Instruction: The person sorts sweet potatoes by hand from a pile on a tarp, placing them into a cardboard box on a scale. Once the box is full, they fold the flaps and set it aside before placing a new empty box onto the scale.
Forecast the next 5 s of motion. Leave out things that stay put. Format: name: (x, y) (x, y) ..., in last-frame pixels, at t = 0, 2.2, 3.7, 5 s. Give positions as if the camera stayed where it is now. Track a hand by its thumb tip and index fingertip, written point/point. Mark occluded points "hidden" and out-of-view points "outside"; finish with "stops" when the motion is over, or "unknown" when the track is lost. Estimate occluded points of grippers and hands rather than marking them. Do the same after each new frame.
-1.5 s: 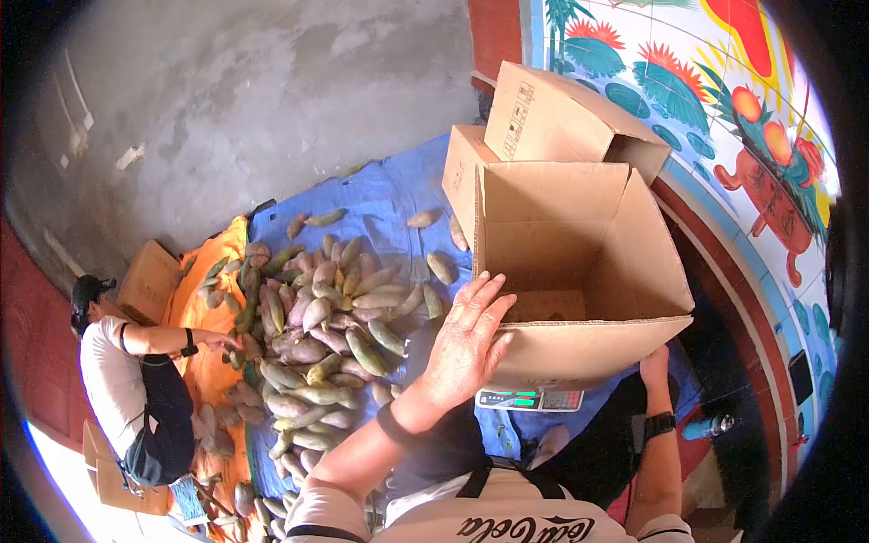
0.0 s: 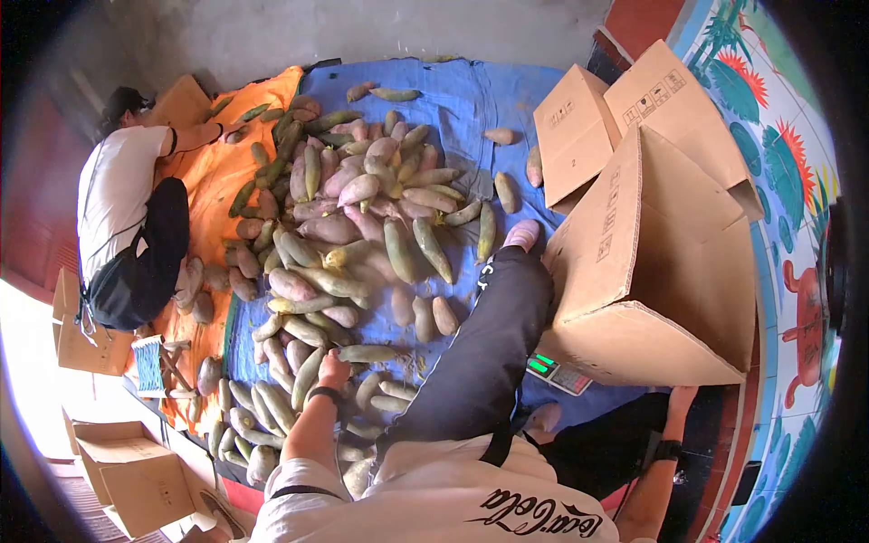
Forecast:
left hand: (347, 362)/(336, 351) (425, 285)/(426, 247) (438, 287)/(444, 276) (396, 360)/(394, 355)

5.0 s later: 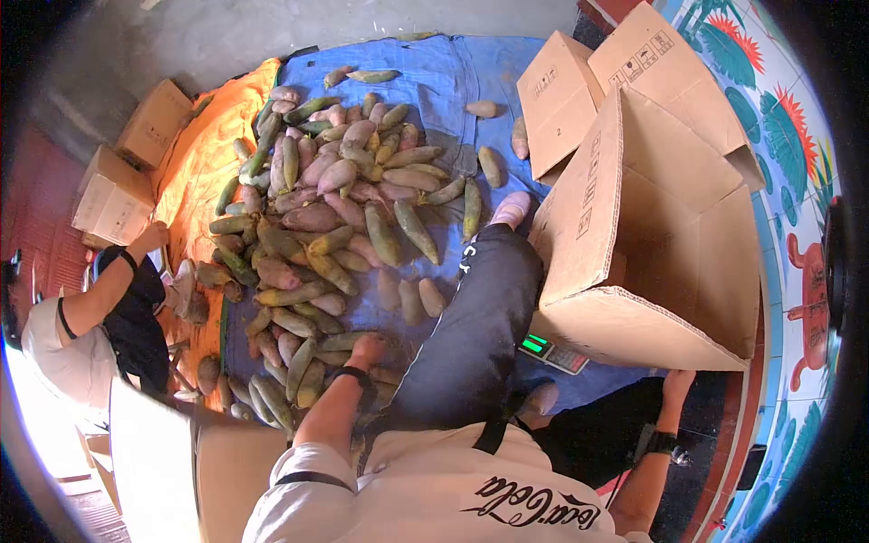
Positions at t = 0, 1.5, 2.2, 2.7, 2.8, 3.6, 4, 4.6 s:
long pale green sweet potato: (350, 341) (361, 316) (383, 259) (602, 195) (633, 216) (598, 258) stops
left hand: (385, 347)/(383, 341) (357, 345)/(341, 334) (381, 292)/(376, 297) (584, 277)/(562, 226) (619, 285)/(599, 231) (538, 241)/(547, 233) (355, 312)/(350, 305) (352, 348)/(328, 333)

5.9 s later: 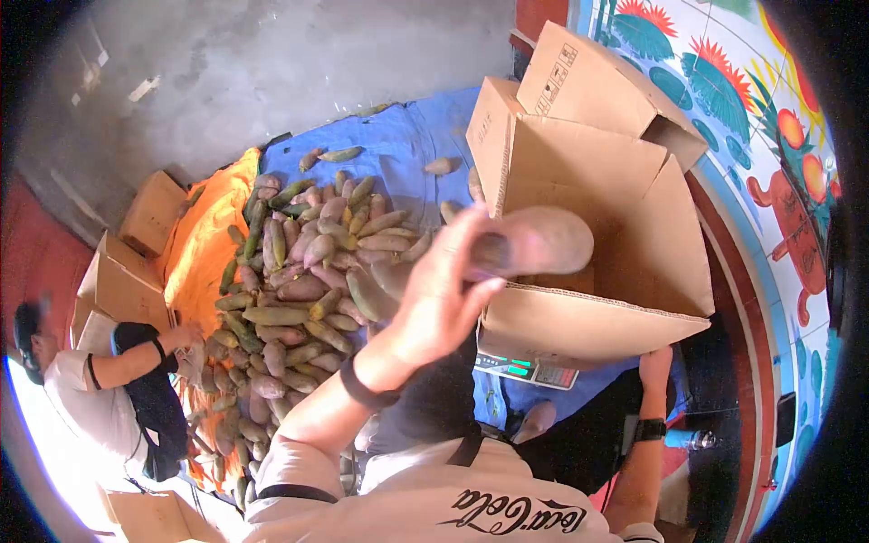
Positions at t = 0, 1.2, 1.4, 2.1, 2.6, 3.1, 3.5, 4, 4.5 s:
fat purple-brown sweet potato: hidden (372, 433) (372, 433) (368, 419) (366, 384) (418, 265) (489, 245) (525, 258) hidden
left hand: (494, 282)/(481, 210) (342, 400)/(334, 391) (336, 397)/(327, 388) (384, 426)/(382, 417) (374, 394)/(362, 374) (414, 289)/(369, 251) (483, 273)/(431, 222) (518, 283)/(517, 238) (370, 300)/(361, 279)

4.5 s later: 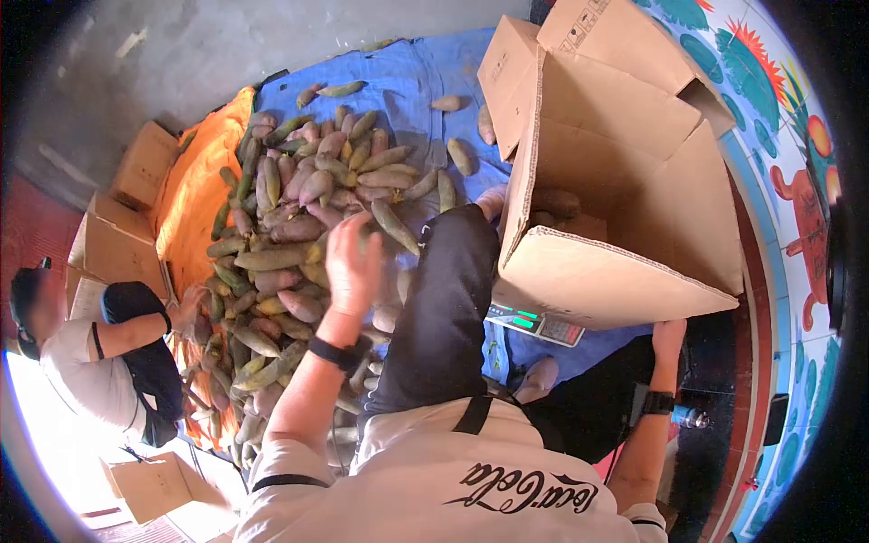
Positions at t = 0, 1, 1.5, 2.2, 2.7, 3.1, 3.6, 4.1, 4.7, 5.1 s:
plump pale pink sweet potato: hidden hidden (320, 308) (399, 186) (598, 217) hidden hidden hidden hidden hidden
left hand: (374, 241)/(363, 217) (299, 303)/(283, 283) (322, 324)/(313, 326) (405, 224)/(369, 192) (561, 229)/(570, 183) (428, 225)/(424, 204) (367, 266)/(367, 260) (368, 287)/(366, 282) (354, 335)/(348, 329) (298, 350)/(292, 348)

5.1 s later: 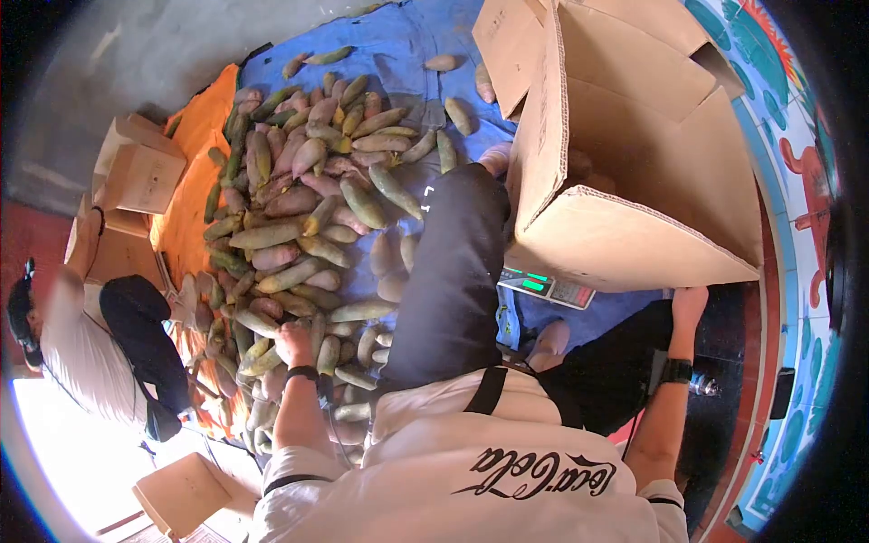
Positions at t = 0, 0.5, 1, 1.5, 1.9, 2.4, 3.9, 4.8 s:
tapered green sweet potato: (258, 323) (258, 323) (258, 323) (271, 290) (370, 117) (708, 176) hidden hidden
left hand: (302, 329)/(296, 327) (277, 319)/(273, 328) (275, 318)/(279, 323) (279, 298)/(286, 305) (337, 192)/(362, 203) (638, 167)/(630, 139) unknown

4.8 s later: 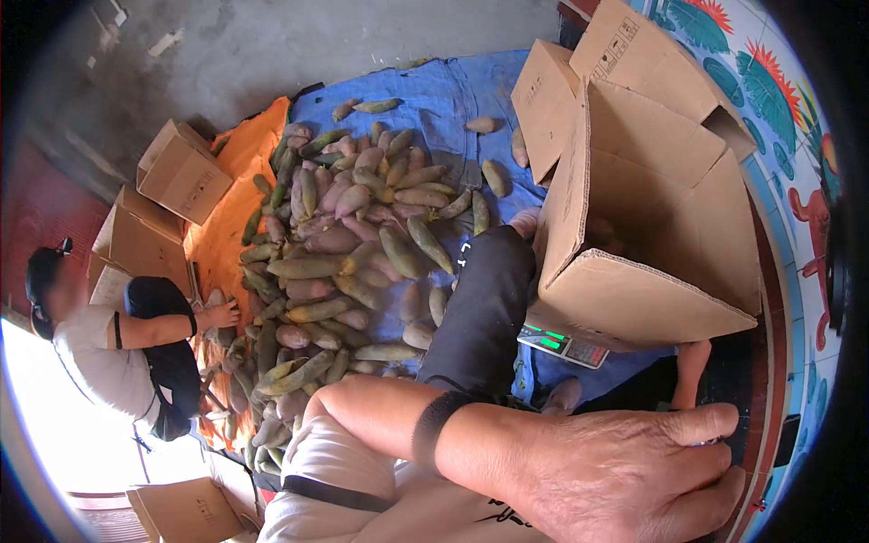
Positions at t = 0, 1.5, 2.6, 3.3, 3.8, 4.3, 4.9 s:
long curved yellow-green sweet potato: hidden (336, 368) (336, 370) (412, 213) (615, 143) hidden hidden
left hand: outside/(724, 493) (321, 377)/(311, 358) (343, 401)/(326, 389) (399, 259)/(377, 220) (637, 182)/(617, 128) (644, 245)/(647, 215) (487, 226)/(490, 224)

